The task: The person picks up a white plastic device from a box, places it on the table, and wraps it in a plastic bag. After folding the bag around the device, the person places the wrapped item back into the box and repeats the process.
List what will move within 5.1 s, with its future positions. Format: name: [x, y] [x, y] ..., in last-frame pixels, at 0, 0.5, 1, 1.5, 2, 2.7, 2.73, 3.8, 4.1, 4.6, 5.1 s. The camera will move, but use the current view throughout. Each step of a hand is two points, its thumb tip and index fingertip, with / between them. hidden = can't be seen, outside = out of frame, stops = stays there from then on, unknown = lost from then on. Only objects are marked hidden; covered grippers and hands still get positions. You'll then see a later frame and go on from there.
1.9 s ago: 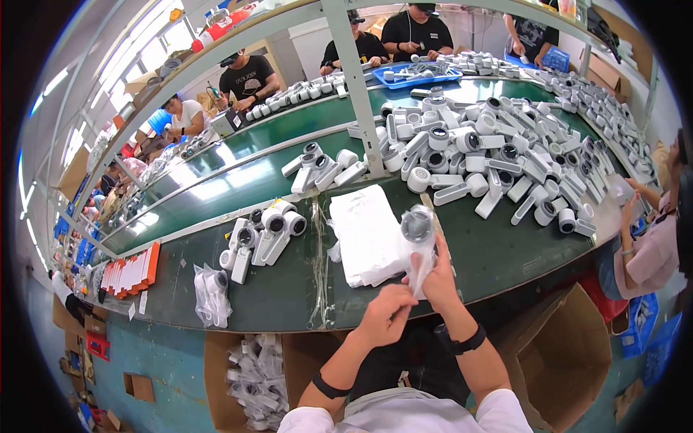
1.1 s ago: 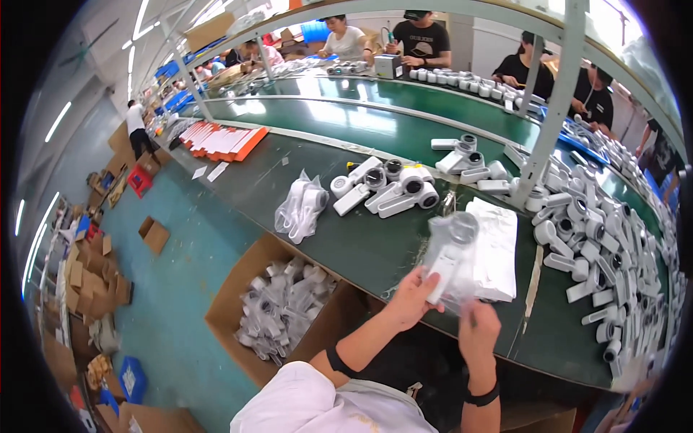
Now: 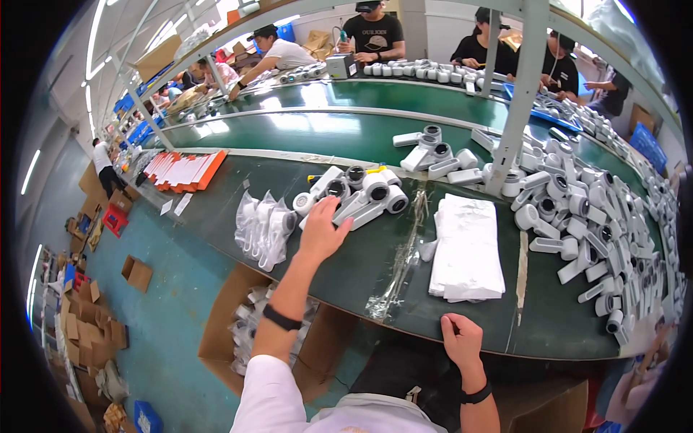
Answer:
white handheld fan: [362, 197] [357, 198] [445, 285] [447, 315] [404, 381] [430, 320] [429, 319] [453, 316] [451, 312] [443, 324] [450, 344]
left hand: [346, 220]/[335, 202] [351, 215]/[341, 207] [431, 297]/[433, 281] [454, 312]/[447, 277] [367, 403]/[350, 323] [436, 340]/[426, 267] [436, 340]/[426, 267] [426, 327]/[432, 260] [451, 328]/[443, 267] [464, 323]/[469, 295] [456, 335]/[460, 311]
right hand: [445, 319]/[448, 318] [443, 321]/[445, 320] [441, 301]/[447, 280] [444, 329]/[439, 317] [388, 395]/[389, 362] [423, 340]/[418, 327] [423, 340]/[418, 327] [449, 330]/[447, 317] [450, 326]/[449, 314] [432, 332]/[435, 322] [436, 362]/[444, 346]

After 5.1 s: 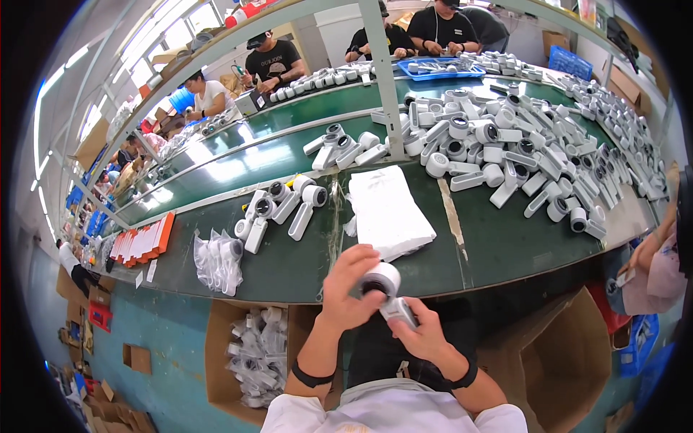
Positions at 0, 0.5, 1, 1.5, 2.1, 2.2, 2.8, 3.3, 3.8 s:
white handheld fan: [388, 294] [423, 293] [452, 291] [431, 274] [407, 266] [405, 265] [421, 238] [407, 238] [341, 237]
clear plastic bag: hidden hidden [394, 221] [389, 222] [390, 219] [390, 219] [418, 240] [407, 242] [345, 242]
left hand: [384, 282]/[375, 259] [393, 251]/[389, 245] [391, 234]/[390, 230] [395, 227]/[393, 224] [393, 231]/[395, 228] [391, 232]/[393, 229] [419, 274]/[419, 268] [397, 263]/[397, 247] [344, 268]/[343, 254]

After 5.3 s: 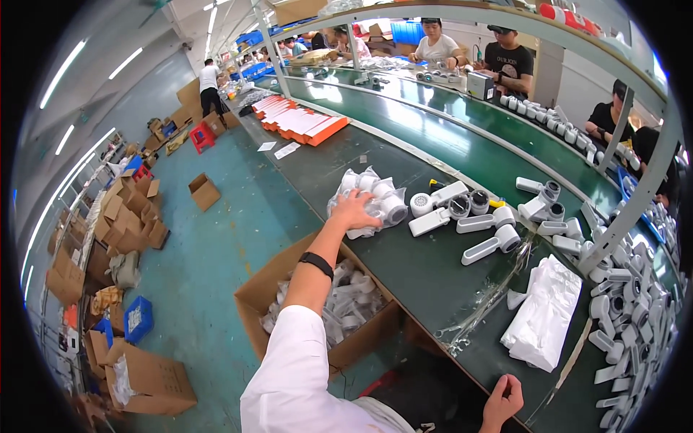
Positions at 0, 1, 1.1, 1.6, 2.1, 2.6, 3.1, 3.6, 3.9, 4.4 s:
bunch of bagged white fans: [368, 201] [367, 202] [366, 202] [292, 271] [289, 320] [293, 319] hidden hidden hidden hidden
white handheld fan: [493, 245] [493, 245] [493, 245] [493, 245] [493, 245] [493, 245] [493, 245] [493, 245] [492, 236] [544, 387]
left hand: [378, 227]/[371, 196] [373, 224]/[364, 202] [371, 223]/[362, 201] [303, 294]/[291, 278] [285, 341]/[287, 327] [306, 358]/[311, 360] [342, 302]/[341, 298] [487, 261]/[486, 237] [483, 255]/[479, 235] [516, 382]/[533, 358]
right hand: [505, 378]/[505, 378] [507, 378]/[506, 379] [507, 377]/[507, 377] [508, 379]/[508, 379] [511, 379]/[512, 379] [515, 379]/[516, 378] [508, 378]/[507, 380] [497, 378]/[499, 380] [495, 376]/[498, 375] [521, 401]/[534, 386]

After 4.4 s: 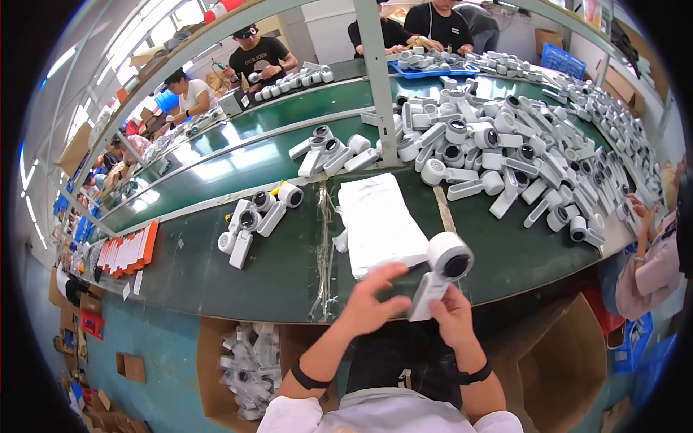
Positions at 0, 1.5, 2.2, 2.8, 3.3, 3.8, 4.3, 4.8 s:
white handheld fan: [441, 273] [423, 290] [408, 292] [412, 272] [429, 245] [367, 274] [223, 340] [207, 293]
clear plastic bag: hidden [385, 230] [391, 229] [396, 235] [431, 252] [368, 277] [224, 342] [207, 296]
left hand: [406, 294]/[401, 266] [381, 233]/[383, 231] [397, 235]/[397, 235] [400, 252]/[402, 249] [420, 308]/[423, 301] [378, 299]/[382, 283] [240, 359]/[237, 351] [218, 312]/[210, 308]
right hand: [432, 300]/[432, 280] [424, 305]/[424, 294] [418, 309]/[424, 279] [419, 287]/[419, 260] [425, 263]/[441, 246] [384, 291]/[393, 272] [374, 316]/[375, 312] [382, 310]/[382, 306]

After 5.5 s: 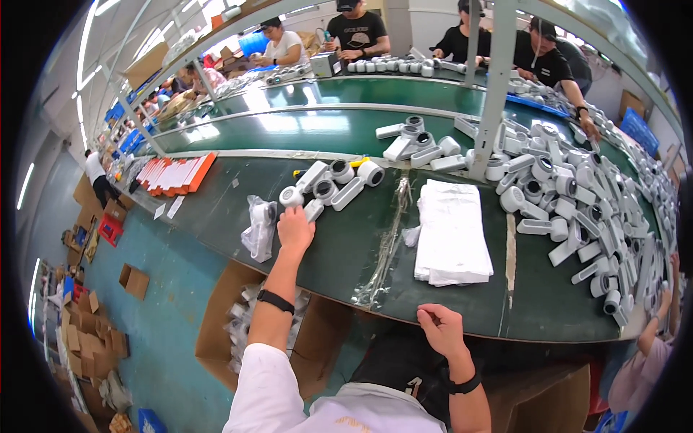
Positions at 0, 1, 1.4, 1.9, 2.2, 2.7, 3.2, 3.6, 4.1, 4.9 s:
white handheld fan: [317, 202] [514, 304] [500, 303] [502, 284] [507, 276] [508, 291] [475, 307] [482, 286] [496, 276] [457, 245]
clear plastic bag: hidden hidden [463, 242] [466, 246] [467, 245] [469, 243] [470, 242] [474, 246] [494, 278] [456, 258]
left hand: [314, 225]/[299, 212] [450, 277]/[451, 269] [451, 259]/[453, 252] [466, 264]/[466, 260] [456, 254]/[462, 248] [467, 255]/[468, 256] [476, 265]/[473, 267] [471, 264]/[470, 262] [470, 311]/[473, 307] [433, 259]/[440, 257]
right hand: [421, 312]/[421, 308] [501, 308]/[499, 302] [485, 309]/[485, 305] [473, 288]/[482, 283] [479, 278]/[488, 275] [483, 293]/[494, 290] [475, 325]/[495, 279] [476, 298]/[490, 272] [490, 282]/[502, 266] [459, 307]/[462, 301]

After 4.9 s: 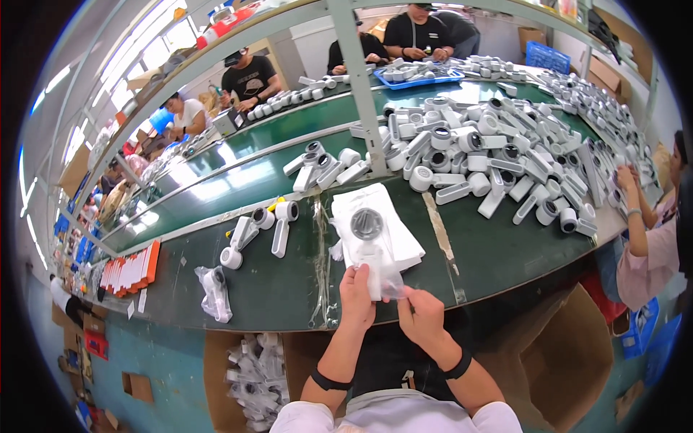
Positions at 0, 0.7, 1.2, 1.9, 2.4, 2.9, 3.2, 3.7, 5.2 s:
white handheld fan: [369, 245] [245, 390] [201, 342] [209, 290] stops
white handheld fan: [283, 225] [283, 225] [283, 225] [283, 225] [279, 227] [434, 276] [466, 270] [444, 280] [429, 246]
clear plastic bag: [372, 255] [247, 391] [205, 344] [209, 293] stops
left hand: [360, 265]/[368, 259] [252, 390]/[256, 396] [215, 358]/[213, 354] [205, 291]/[195, 292] [287, 243]/[274, 241] [407, 313]/[407, 297] [386, 271]/[386, 262] [382, 254]/[383, 253] [391, 247]/[394, 250]
right hand: [403, 296]/[403, 290] [411, 296]/[412, 292] [412, 302]/[413, 298] [406, 305]/[407, 301] [401, 306]/[402, 302] [419, 291]/[417, 280] [451, 283]/[454, 278] [431, 294]/[436, 288] [405, 265]/[419, 263]

